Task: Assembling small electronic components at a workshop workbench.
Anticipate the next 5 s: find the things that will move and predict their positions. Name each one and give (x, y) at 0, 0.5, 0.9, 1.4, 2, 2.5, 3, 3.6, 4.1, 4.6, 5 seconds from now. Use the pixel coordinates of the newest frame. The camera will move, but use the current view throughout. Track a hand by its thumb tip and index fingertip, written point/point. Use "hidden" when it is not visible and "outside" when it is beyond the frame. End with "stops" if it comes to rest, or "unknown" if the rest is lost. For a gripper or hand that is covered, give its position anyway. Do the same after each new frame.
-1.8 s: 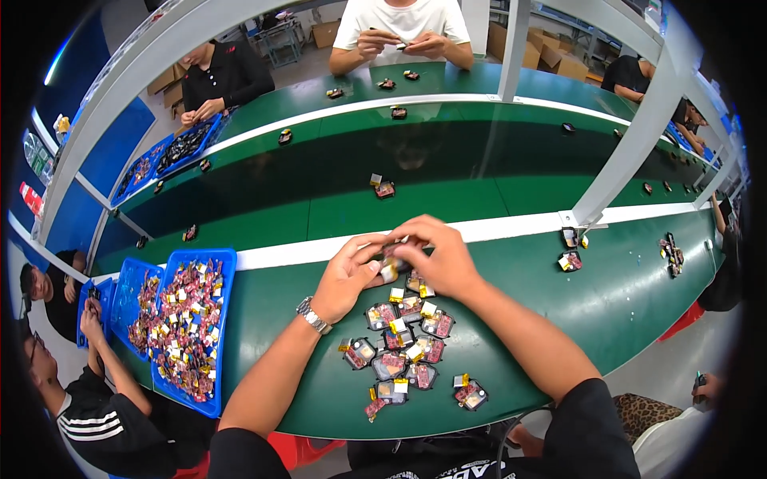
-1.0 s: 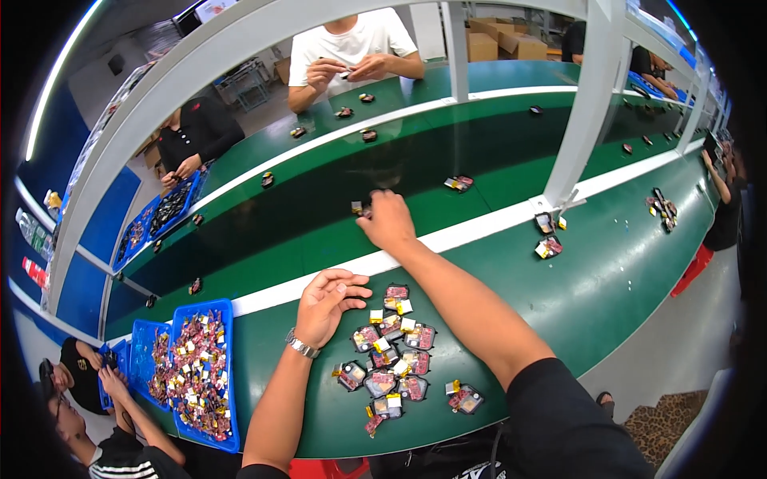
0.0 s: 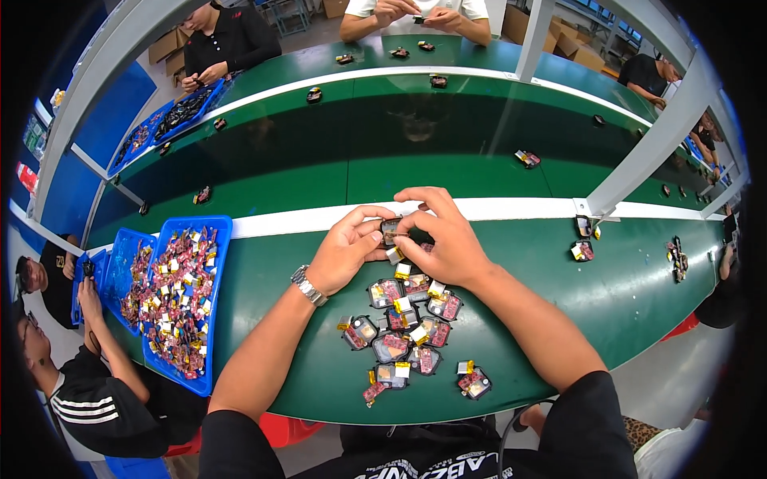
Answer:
black casing with red circuit board and battery: (393, 232) (394, 230) (396, 231) (396, 230) (395, 230) (393, 222) (400, 223) (399, 228) (423, 186) (467, 165) (467, 165)
black casing with red circuit board and battery: (203, 194) (203, 194) (203, 194) (203, 194) (203, 194) (203, 194) (203, 194) (203, 194) (203, 194) (257, 182) (310, 186)
left hand: (382, 230)/(390, 213) (384, 237)/(395, 211) (381, 232)/(394, 211) (382, 232)/(394, 213) (378, 234)/(390, 214) (374, 225)/(382, 206) (381, 224)/(391, 207) (386, 224)/(393, 210) (385, 213)/(382, 193) (270, 177)/(243, 178) (324, 190)/(310, 172)
right hand: (404, 241)/(408, 236) (403, 237)/(399, 233) (403, 242)/(398, 233) (400, 241)/(392, 233) (399, 245)/(389, 234) (388, 247)/(381, 230) (398, 239)/(398, 227) (397, 234)/(399, 223) (424, 166)/(429, 160) (428, 209)/(423, 197) (434, 207)/(429, 196)

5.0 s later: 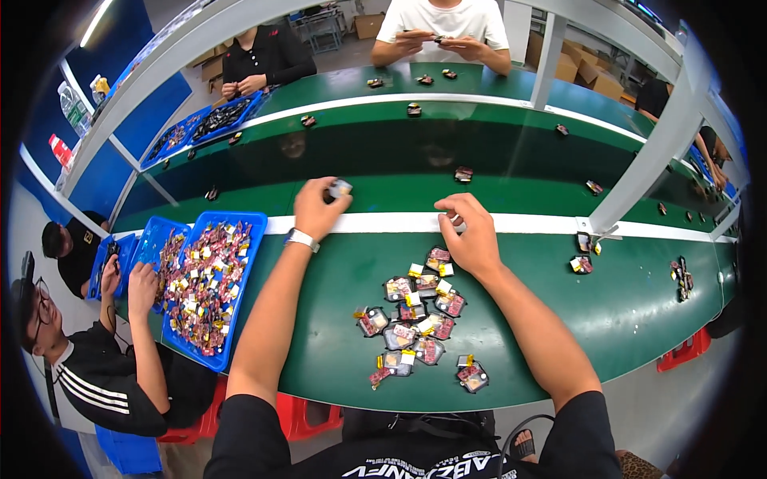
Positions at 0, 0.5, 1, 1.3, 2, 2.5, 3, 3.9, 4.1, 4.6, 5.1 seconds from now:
black casing with red circuit board and battery: (337, 190) (404, 229) (403, 235) (392, 234) (404, 233) (410, 225) (416, 225) stops
left hand: (347, 199)/(335, 182) (424, 249)/(416, 220) (403, 236)/(409, 214) (400, 237)/(412, 213) (406, 239)/(419, 221) (403, 228)/(414, 215) (398, 227)/(412, 215) (400, 232)/(413, 220) (400, 231)/(412, 218) (392, 231)/(402, 221) (395, 230)/(406, 219)
right hand: (442, 217)/(438, 207) (430, 226)/(429, 210) (425, 232)/(420, 218) (415, 249)/(412, 238) (417, 242)/(419, 238) (414, 245)/(413, 240) (412, 244)/(411, 237) (414, 245)/(413, 237) (413, 246)/(409, 236) (407, 251)/(405, 239) (409, 245)/(406, 235)

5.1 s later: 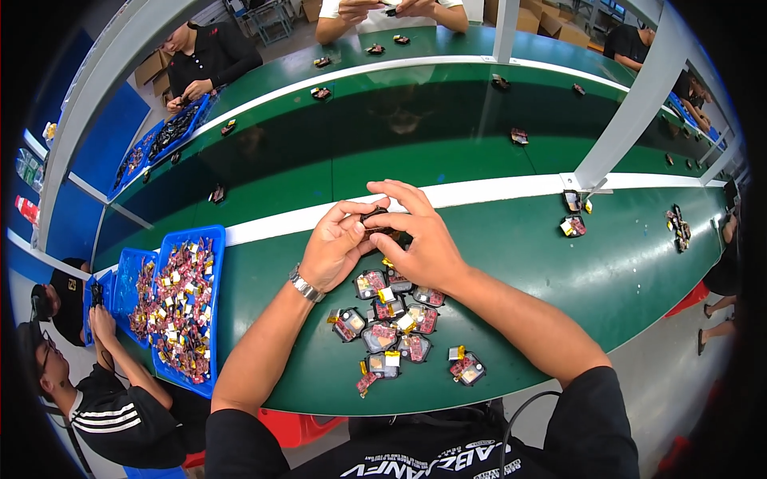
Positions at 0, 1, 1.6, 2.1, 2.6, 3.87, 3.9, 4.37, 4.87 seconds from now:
black casing with red circuit board and battery: (375, 220) (372, 228) (371, 228) (430, 146) (444, 149) stops
black casing with red circuit board and battery: (217, 194) (217, 194) (217, 194) (217, 194) (234, 190) (297, 259) (298, 257) (312, 246) (325, 247)
left hand: (360, 222)/(371, 207) (368, 217)/(375, 205) (375, 218)/(381, 210) (333, 191)/(324, 183) (269, 177)/(245, 186) (378, 223)/(386, 203) (379, 223)/(387, 202) stops
right hand: (379, 236)/(374, 226) (385, 226)/(377, 213) (385, 218)/(386, 204) (434, 139)/(440, 130) (408, 207)/(404, 199) (392, 229)/(389, 219) (393, 228)/(391, 219) (394, 231)/(389, 225) (391, 233)/(389, 230)

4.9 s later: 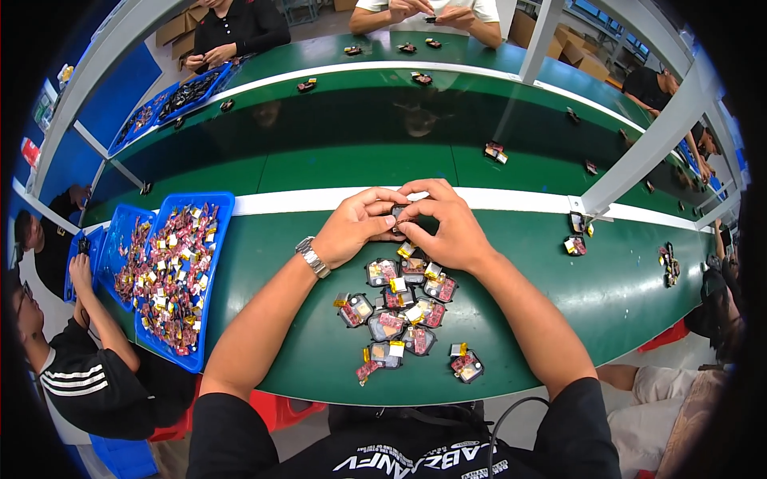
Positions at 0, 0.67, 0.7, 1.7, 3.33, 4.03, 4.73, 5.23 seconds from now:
left hand: (396, 219)/(406, 200) (386, 213)/(397, 197) (385, 213)/(397, 197) (388, 211)/(398, 198) stops
right hand: (409, 225)/(407, 222) (402, 224)/(404, 217) (402, 224)/(404, 217) (404, 225)/(403, 215) (403, 224)/(398, 213) (410, 212)/(407, 204) (407, 212)/(409, 210) (401, 205)/(398, 191)

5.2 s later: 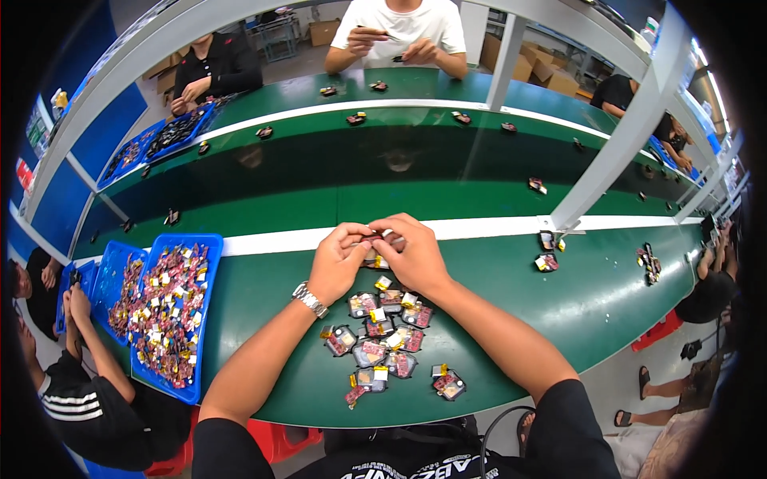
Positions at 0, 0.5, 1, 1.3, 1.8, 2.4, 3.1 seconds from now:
black casing with red circuit board and battery: (375, 248) (393, 186) (403, 187) stops
black casing with red circuit board and battery: hidden (414, 280) (412, 276) (395, 245) (376, 235) (375, 242) (387, 237)
left hand: (368, 243)/(370, 232) (355, 229)/(359, 220) (366, 241)/(370, 236) (372, 242)/(379, 229) (364, 239)/(368, 223) (367, 242)/(375, 220) (378, 245)/(387, 225)
right hand: (378, 241)/(375, 228) (393, 176)/(397, 170) (413, 282)/(397, 268) (402, 237)/(402, 229) (387, 236)/(387, 221) (384, 246)/(380, 235) (394, 256)/(388, 246)

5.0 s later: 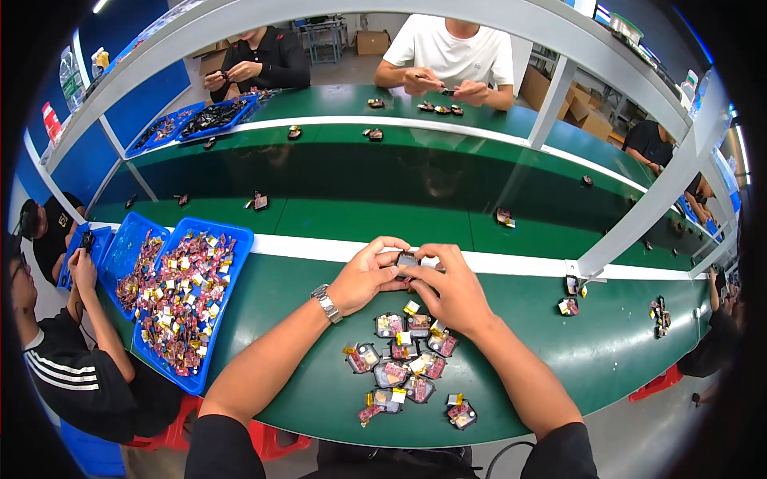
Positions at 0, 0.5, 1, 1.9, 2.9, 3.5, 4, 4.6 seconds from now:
black casing with red circuit board and battery: (407, 262) (409, 266) (409, 266) (406, 263) (410, 264) (411, 263) (408, 267) (441, 223)
left hand: (399, 269)/(409, 246) (400, 275)/(410, 252) (399, 272)/(409, 251) (398, 265)/(403, 249) (400, 261)/(405, 247) (405, 261)/(411, 250) (402, 260)/(403, 251) (378, 243)/(375, 229)
right hand: (419, 283)/(409, 268) (412, 277)/(410, 271) (410, 279)/(409, 273) (406, 277)/(402, 265) (418, 265)/(420, 260) (417, 267)/(420, 260) (419, 263)/(417, 251) (444, 218)/(445, 212)

